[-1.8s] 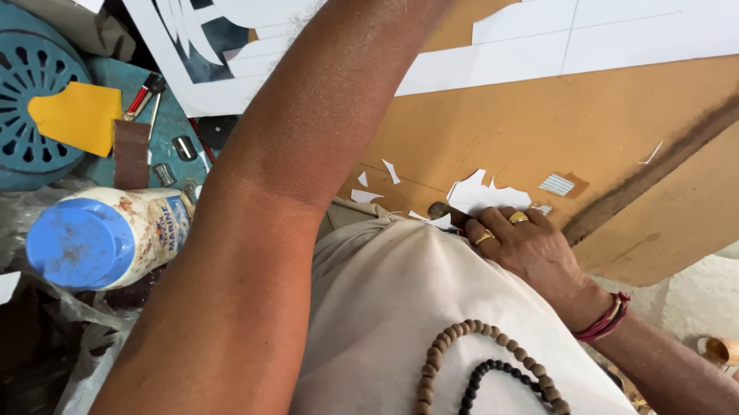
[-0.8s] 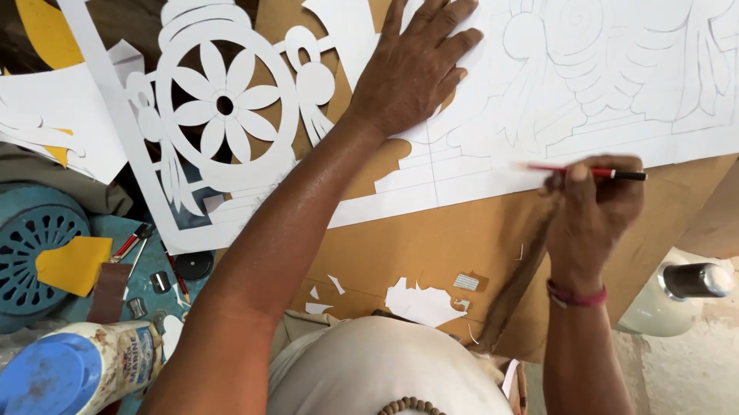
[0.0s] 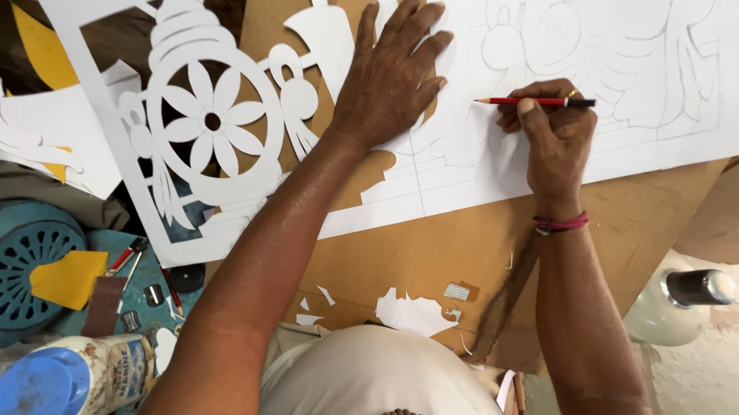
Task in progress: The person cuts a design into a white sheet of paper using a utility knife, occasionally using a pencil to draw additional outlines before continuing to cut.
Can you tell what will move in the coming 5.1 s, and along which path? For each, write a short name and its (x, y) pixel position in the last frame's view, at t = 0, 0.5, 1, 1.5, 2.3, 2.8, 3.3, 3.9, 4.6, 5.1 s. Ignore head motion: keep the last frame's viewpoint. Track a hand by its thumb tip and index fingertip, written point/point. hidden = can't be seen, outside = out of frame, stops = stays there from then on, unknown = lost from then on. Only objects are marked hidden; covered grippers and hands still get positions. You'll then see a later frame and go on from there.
red and black pencil: (536, 101) (533, 107) (531, 106) (532, 106) (532, 110) (534, 106) (533, 111) (466, 256) (407, 320) (487, 334)
right hand: (527, 100)/(520, 97) (522, 102)/(519, 101) (522, 102)/(518, 99) (523, 104)/(518, 98) (524, 108)/(517, 105) (526, 105)/(520, 100) (524, 108)/(518, 102) (454, 269)/(455, 249) (430, 322)/(425, 315) (494, 347)/(486, 324)

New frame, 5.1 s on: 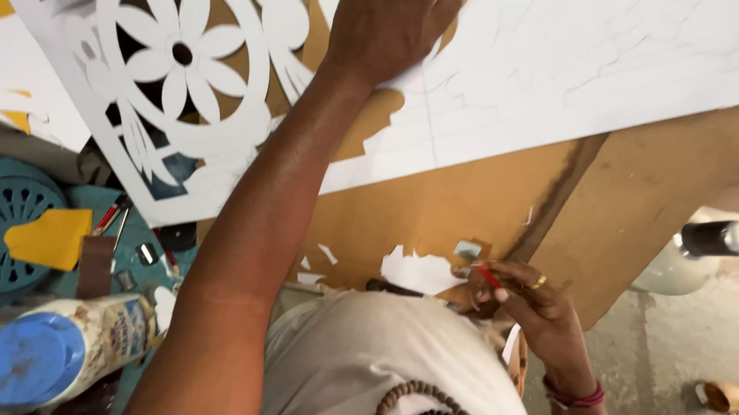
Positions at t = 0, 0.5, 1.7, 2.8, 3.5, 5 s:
red and black pencil: (490, 278) (637, 106) (606, 3) (605, 2) (608, 8) (598, 23)
right hand: (496, 290)/(489, 268) (591, 109)/(601, 107) outside outside outside (585, 13)/(581, 10)

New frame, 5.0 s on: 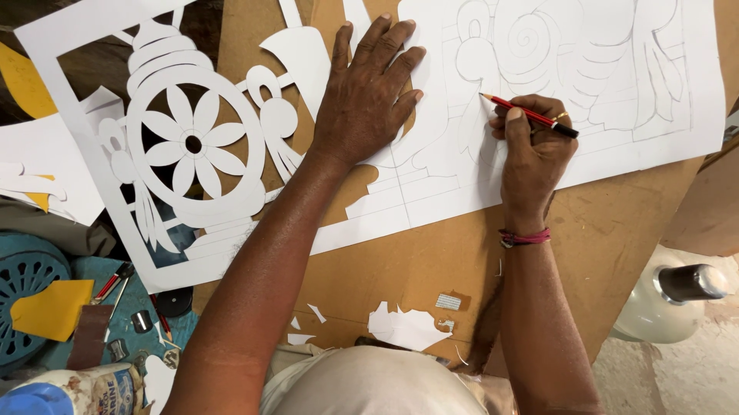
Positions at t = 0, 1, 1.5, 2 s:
red and black pencil: (529, 114) (511, 157) (512, 172) (518, 170)
right hand: (517, 108)/(515, 105) (496, 154)/(495, 148) (498, 169)/(499, 162) (506, 163)/(506, 158)

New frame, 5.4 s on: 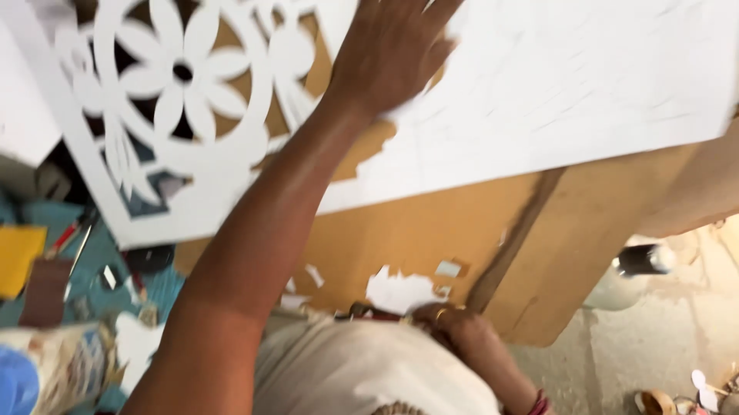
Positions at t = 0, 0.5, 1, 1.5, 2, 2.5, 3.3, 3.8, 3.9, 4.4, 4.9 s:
utility knife with dark red handle: (390, 316) (419, 298) (441, 284) (537, 223) (616, 132) (601, 170) (664, 120) (643, 7) outside outside outside
left hand: (462, 40)/(445, 26) (474, 27)/outside (473, 30)/outside (475, 39)/outside (466, 63)/(476, 6) (463, 70)/(472, 18) (466, 73)/(466, 14) (463, 75)/(463, 14) stops
right hand: (428, 328)/(418, 312) (427, 307)/(421, 299) (466, 298)/(461, 293) (509, 262)/(515, 244) (587, 147)/(609, 100) (571, 171)/(584, 141) (637, 125)/(617, 135) (598, 18)/(600, 7) (566, 0)/outside (512, 1)/outside (502, 8)/(501, 1)

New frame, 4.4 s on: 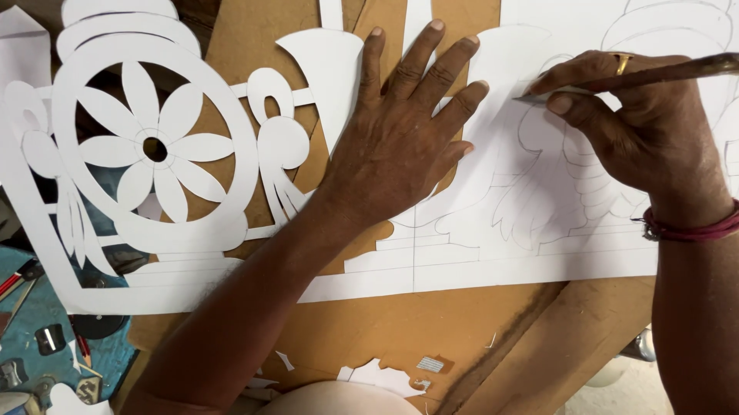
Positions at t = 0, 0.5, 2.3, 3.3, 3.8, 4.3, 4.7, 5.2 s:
utility knife with dark red handle: (633, 78) (620, 81) hidden (632, 88) (637, 87) (641, 99) (653, 150) (658, 140)
left hand: (470, 150)/(479, 89) (471, 149)/(478, 88) (471, 153)/(478, 92) (472, 154)/(479, 88) (475, 154)/(480, 97) (473, 157)/(479, 99) (470, 160)/(479, 100) (473, 162)/(481, 105)

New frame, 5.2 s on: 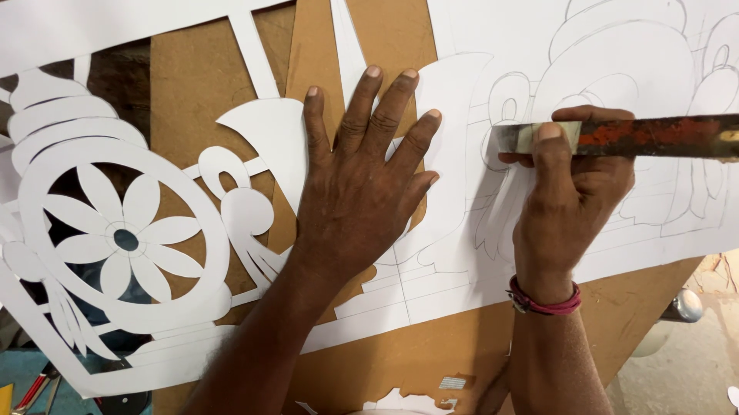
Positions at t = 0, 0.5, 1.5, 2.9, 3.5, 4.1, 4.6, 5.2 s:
utility knife with dark red handle: (621, 137) (598, 155) (578, 150) (577, 140) (608, 177) (603, 208) (603, 194) outside
left hand: (437, 180)/(431, 123) (440, 185)/(432, 120) (444, 192)/(433, 118) (435, 185)/(425, 114) (438, 186)/(425, 117) (440, 187)/(428, 114) (447, 198)/(440, 123) (448, 199)/(445, 130)
right hand: (553, 129)/(559, 120) (529, 127)/(517, 137) (521, 137)/(520, 138) (507, 156)/(500, 147) (529, 176)/(507, 161) (570, 177)/(504, 169) (561, 196)/(522, 175) (715, 300)/(695, 292)

